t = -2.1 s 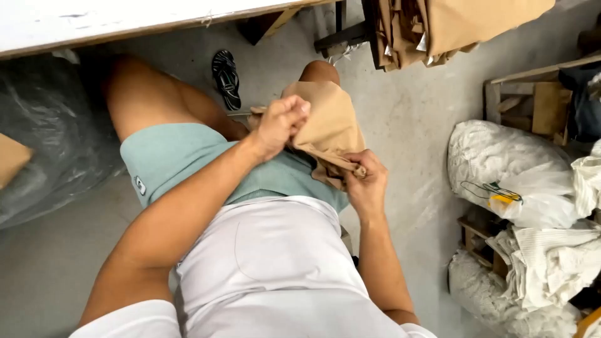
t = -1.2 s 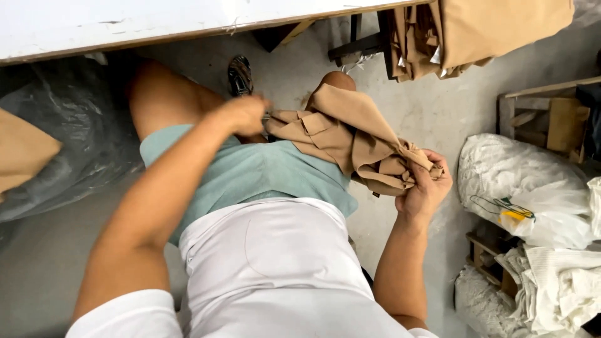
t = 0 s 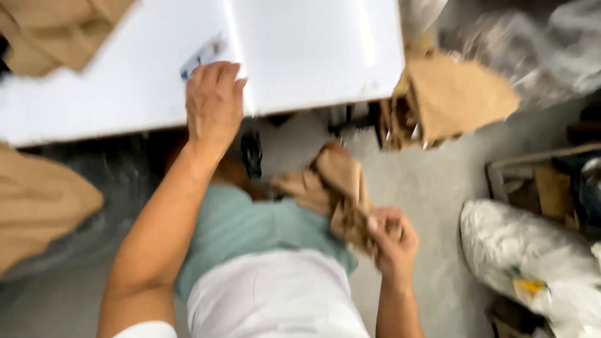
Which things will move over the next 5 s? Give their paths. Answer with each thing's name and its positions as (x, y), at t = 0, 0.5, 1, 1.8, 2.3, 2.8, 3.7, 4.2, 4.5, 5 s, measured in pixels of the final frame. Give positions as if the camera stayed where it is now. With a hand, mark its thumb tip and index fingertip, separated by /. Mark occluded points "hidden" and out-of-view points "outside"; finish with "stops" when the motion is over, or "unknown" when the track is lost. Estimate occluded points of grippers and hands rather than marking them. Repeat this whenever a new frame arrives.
tan T-shirt: (333, 195) (340, 197) (349, 199) (340, 197) hidden hidden (318, 196) (302, 187) (300, 188) (308, 195)
left hand: (243, 92)/(237, 73) (377, 229)/(382, 222) (393, 186)/(405, 174) (369, 253)/(344, 239) unknown
right hand: (371, 225)/(378, 223) (414, 238)/(413, 201) (374, 237)/(367, 209) (365, 240)/(375, 243) unknown

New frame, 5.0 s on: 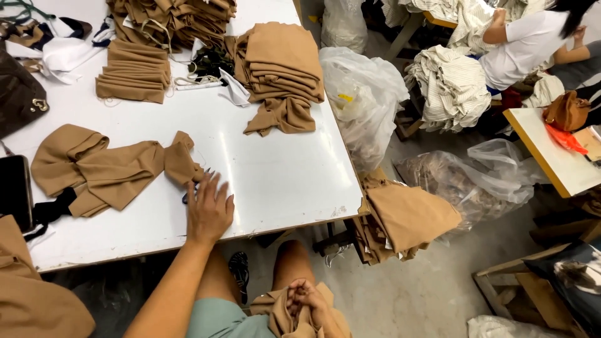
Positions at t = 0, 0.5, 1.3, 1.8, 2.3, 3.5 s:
tan T-shirt: (296, 315) (356, 334) (374, 256) (367, 260) (356, 201) (366, 275)
left hand: (233, 199)/(226, 185) (360, 313)/(360, 314) (403, 188)/(383, 191) (458, 175)/(468, 181) unknown
right hand: (298, 296)/(294, 287) (390, 320)/(392, 288) (474, 243)/(476, 231) (320, 277)/(344, 255) (418, 305)/(470, 297) (519, 239)/(523, 245)

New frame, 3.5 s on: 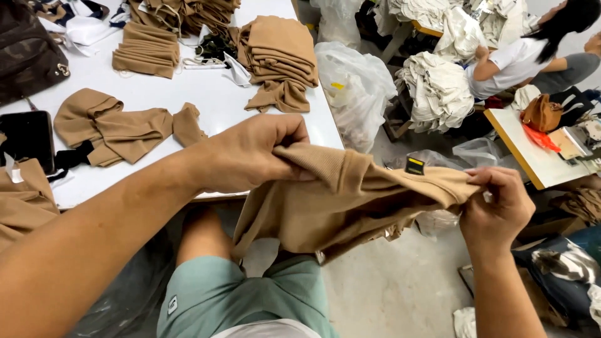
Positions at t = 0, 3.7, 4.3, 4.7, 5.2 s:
tan T-shirt: (347, 197) (286, 215) (323, 102) (283, 148) (283, 148)
left hand: (303, 174)/(297, 161) (195, 185)/(190, 170) (230, 62)/(221, 49) (213, 173)/(212, 172) (217, 162)/(206, 163)
right hand: (476, 175)/(477, 177) (402, 228)/(385, 247) (438, 127)/(433, 128) (357, 187)/(363, 184) (342, 181)/(351, 183)

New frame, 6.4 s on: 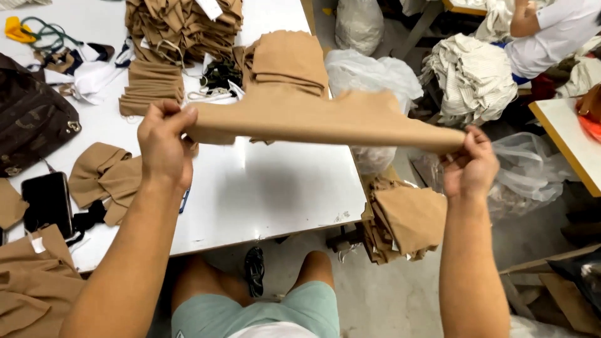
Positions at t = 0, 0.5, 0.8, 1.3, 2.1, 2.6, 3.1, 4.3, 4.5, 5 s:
tan T-shirt: (324, 120) (287, 187) stops
small tan fabric piece: (185, 167) (185, 167) (185, 167) (185, 167) (185, 167) (185, 167) (180, 155) (36, 284) outside outside
left hand: (194, 115)/(176, 115) (235, 213)/(232, 205) (242, 212)/(236, 196) (242, 214)/(236, 196) (242, 211)/(237, 195) (238, 208)/(234, 202) (166, 148)/(165, 152) (2, 264)/outside outside (116, 204)/(115, 195)
right hand: (464, 141)/(468, 133) (348, 203)/(354, 191) (334, 200)/(343, 188) (337, 198)/(346, 187) stops

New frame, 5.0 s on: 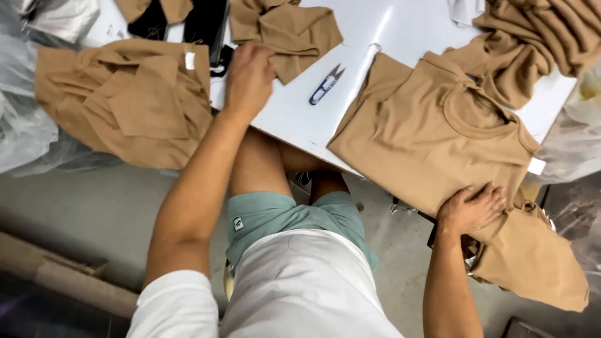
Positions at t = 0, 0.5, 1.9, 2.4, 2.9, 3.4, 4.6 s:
tan fabric sleeve piece: (300, 36) (300, 36) hidden (563, 166) (441, 169) stops
tan fabric sleeve piece: (268, 61) (268, 61) (268, 61) (268, 61) (268, 61) (294, 42) (464, 157)
left hand: (268, 63)/(271, 52) (233, 23)/(233, 13) unknown
right hand: (474, 188)/(495, 184) (474, 190)/(494, 184) (470, 190)/(492, 184) (469, 189)/(490, 183) (469, 189)/(487, 185) (439, 200)/(460, 176) (433, 194)/(458, 173)

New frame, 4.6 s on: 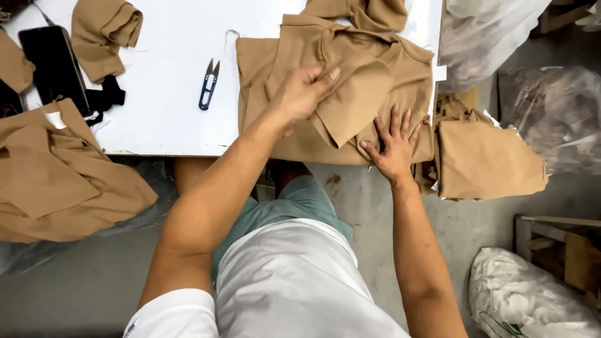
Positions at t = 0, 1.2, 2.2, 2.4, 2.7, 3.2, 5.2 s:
tan fabric sleeve piece: (355, 99) (335, 117) stops
long tan fabric strip: (103, 33) (103, 33) (173, 27) (285, 49) (362, 91) (324, 123) (357, 103)
left hand: (339, 78)/(340, 89) (150, 41)/(130, 50) outside (294, 9)/outside (358, 81)/(360, 72) (247, 132)/(243, 118) unknown
right hand: (361, 142)/(376, 113) (369, 139)/(382, 112) (366, 141)/(379, 115) (365, 140)/(379, 113) (365, 140)/(380, 114) (363, 145)/(393, 121) (377, 135)/(398, 114)

